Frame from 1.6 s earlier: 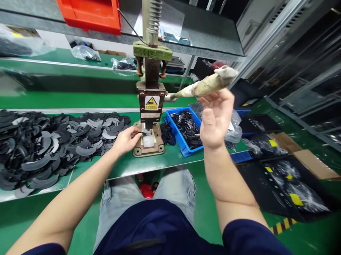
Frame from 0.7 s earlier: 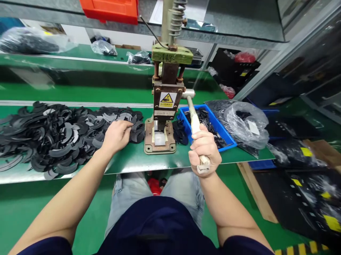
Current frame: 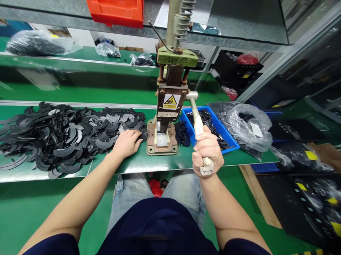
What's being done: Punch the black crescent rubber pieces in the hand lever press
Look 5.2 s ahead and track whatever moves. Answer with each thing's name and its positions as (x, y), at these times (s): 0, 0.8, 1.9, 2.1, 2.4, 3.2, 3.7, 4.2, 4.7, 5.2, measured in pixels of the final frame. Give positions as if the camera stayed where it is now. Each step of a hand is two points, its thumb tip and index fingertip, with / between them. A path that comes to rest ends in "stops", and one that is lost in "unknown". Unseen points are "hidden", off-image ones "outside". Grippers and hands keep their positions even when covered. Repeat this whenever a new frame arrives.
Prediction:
tape-wrapped press lever: (199, 126) (198, 125) (199, 127) (199, 126) (200, 127) (200, 127) (198, 126) (197, 125) (197, 125) (240, 84)
black crescent rubber piece: (143, 136) (141, 131) (156, 128) (157, 127) (157, 127) (160, 132) stops
black crescent rubber piece: hidden hidden hidden hidden hidden (129, 140) (134, 130) (154, 127) (155, 128) (149, 129)
left hand: (141, 139)/(142, 134) (135, 132)/(138, 130) (159, 130)/(153, 130) (163, 131)/(158, 130) (162, 131)/(160, 131) (133, 145)/(130, 136) (135, 134)/(132, 135) (158, 131)/(152, 132) (159, 132)/(152, 132) (156, 131)/(147, 133)
right hand: (193, 152)/(197, 155) (193, 153)/(197, 155) (193, 154)/(196, 156) (194, 153)/(196, 156) (195, 155)/(196, 156) (194, 153)/(197, 155) (194, 153)/(198, 154) (194, 152)/(197, 154) (195, 153)/(197, 155) (226, 104)/(249, 83)

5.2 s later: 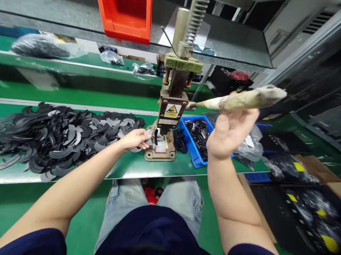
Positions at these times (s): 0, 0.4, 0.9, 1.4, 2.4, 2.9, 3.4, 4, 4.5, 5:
small black strip: (161, 134) (162, 151) (163, 156) (159, 159) outside hidden hidden hidden hidden hidden
small black strip: hidden hidden hidden hidden hidden hidden hidden hidden (182, 173) (173, 175)
black crescent rubber piece: (156, 136) (158, 154) (156, 157) (150, 165) outside hidden hidden hidden hidden hidden
black crescent rubber piece: (149, 134) (150, 149) (150, 151) (153, 153) outside hidden hidden hidden hidden hidden
left hand: (156, 136)/(147, 138) (156, 155)/(147, 156) (154, 156)/(146, 157) (157, 156)/(144, 163) outside outside unknown
right hand: (222, 117)/(240, 101) (155, 159)/(156, 154) (158, 162)/(157, 159) (159, 165)/(157, 163) unknown

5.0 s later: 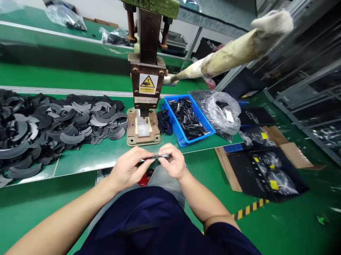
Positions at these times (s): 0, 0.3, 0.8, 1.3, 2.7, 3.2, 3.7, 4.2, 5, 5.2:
tape-wrapped press lever: (220, 62) (220, 62) (222, 57) (179, 112) (179, 111) (179, 111) (181, 112) (178, 108) stops
small black strip: (157, 157) (156, 154) (142, 119) stops
black crescent rubber piece: hidden hidden hidden hidden (121, 133) (136, 118) (138, 116) (141, 120) stops
left hand: (150, 161)/(154, 156) (145, 157)/(150, 155) (135, 122)/(139, 122) (128, 120)/(135, 118) (124, 135)/(122, 135) (139, 118)/(135, 122) (143, 120)/(140, 121) (130, 135)/(130, 136) (74, 133)/(75, 128) (72, 132)/(66, 127)
right hand: (159, 159)/(160, 155) (158, 156)/(158, 152) (225, 64)/(231, 33) (173, 140)/(178, 144) (173, 140)/(177, 143) (173, 140)/(177, 143) (173, 142)/(176, 142) (174, 137)/(177, 140) stops

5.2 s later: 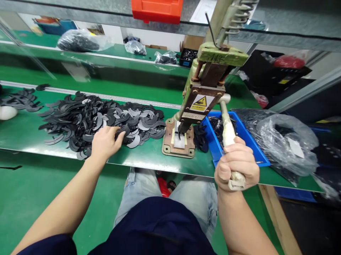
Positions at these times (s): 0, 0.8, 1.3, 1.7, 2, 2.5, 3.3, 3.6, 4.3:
tape-wrapped press lever: (229, 132) (229, 133) (228, 133) (227, 133) (227, 133) (228, 134) (302, 98) stops
small black strip: (182, 130) (182, 130) (182, 130) (182, 130) (182, 130) (182, 130) (183, 155) (181, 164) (187, 162)
black crescent rubber piece: (180, 133) (180, 133) (180, 133) (180, 133) (180, 133) (180, 133) (178, 155) (174, 160) (182, 159)
black crescent rubber piece: (123, 132) (144, 141) (159, 134) (173, 129) (174, 129) (173, 129) (174, 149) (173, 160) (182, 159)
left hand: (125, 134)/(121, 128) (140, 143)/(142, 143) (163, 138)/(157, 139) (177, 131)/(171, 132) (177, 132)/(170, 132) (178, 133)/(172, 133) (180, 157)/(168, 157) unknown
right hand: (220, 163)/(224, 167) (221, 164)/(223, 167) (222, 164)/(224, 167) (222, 164)/(225, 167) (222, 164)/(225, 167) (229, 162)/(233, 166) (178, 159)/(178, 156) (178, 165)/(179, 162) (184, 168)/(183, 163)

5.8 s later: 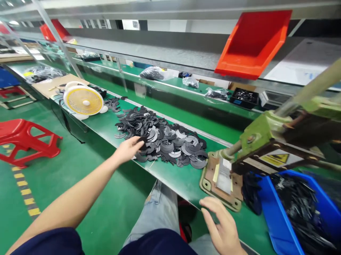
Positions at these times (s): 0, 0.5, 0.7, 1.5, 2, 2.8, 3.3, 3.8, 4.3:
small black strip: hidden hidden hidden hidden hidden (249, 240) (244, 239) (241, 237) (225, 195)
left hand: (145, 142)/(144, 141) (112, 116)/(109, 115) (112, 126)/(110, 126) (167, 182)/(168, 176) (190, 197)/(192, 193) (235, 239)/(242, 232) (232, 239)/(240, 237) (234, 234)/(228, 232) (226, 196)/(221, 189)
right hand: (206, 212)/(201, 205) (203, 214)/(197, 208) (207, 219)/(202, 214) (299, 242)/(295, 235) (283, 224)/(281, 218) (248, 245)/(258, 234) (243, 242)/(250, 231) (241, 241)/(245, 229) (300, 242)/(321, 227)

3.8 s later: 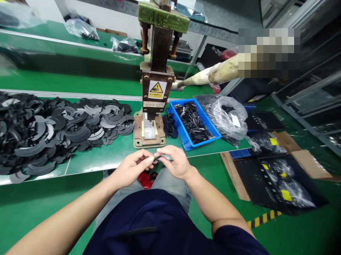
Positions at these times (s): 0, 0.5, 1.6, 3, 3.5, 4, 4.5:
tape-wrapped press lever: (226, 71) (226, 71) (193, 112) (186, 113) stops
small black strip: (157, 158) (146, 138) (149, 122) stops
black crescent rubber piece: hidden hidden hidden (127, 126) (135, 124) (143, 119) (144, 120)
left hand: (153, 159)/(153, 161) (146, 138)/(144, 135) (148, 126)/(146, 125) (127, 130)/(127, 129) (138, 126)/(135, 126) (148, 121)/(140, 124) (151, 124)/(146, 124)
right hand: (160, 159)/(157, 151) (179, 136)/(183, 121) (183, 135)/(190, 136) (182, 142)/(182, 141) stops

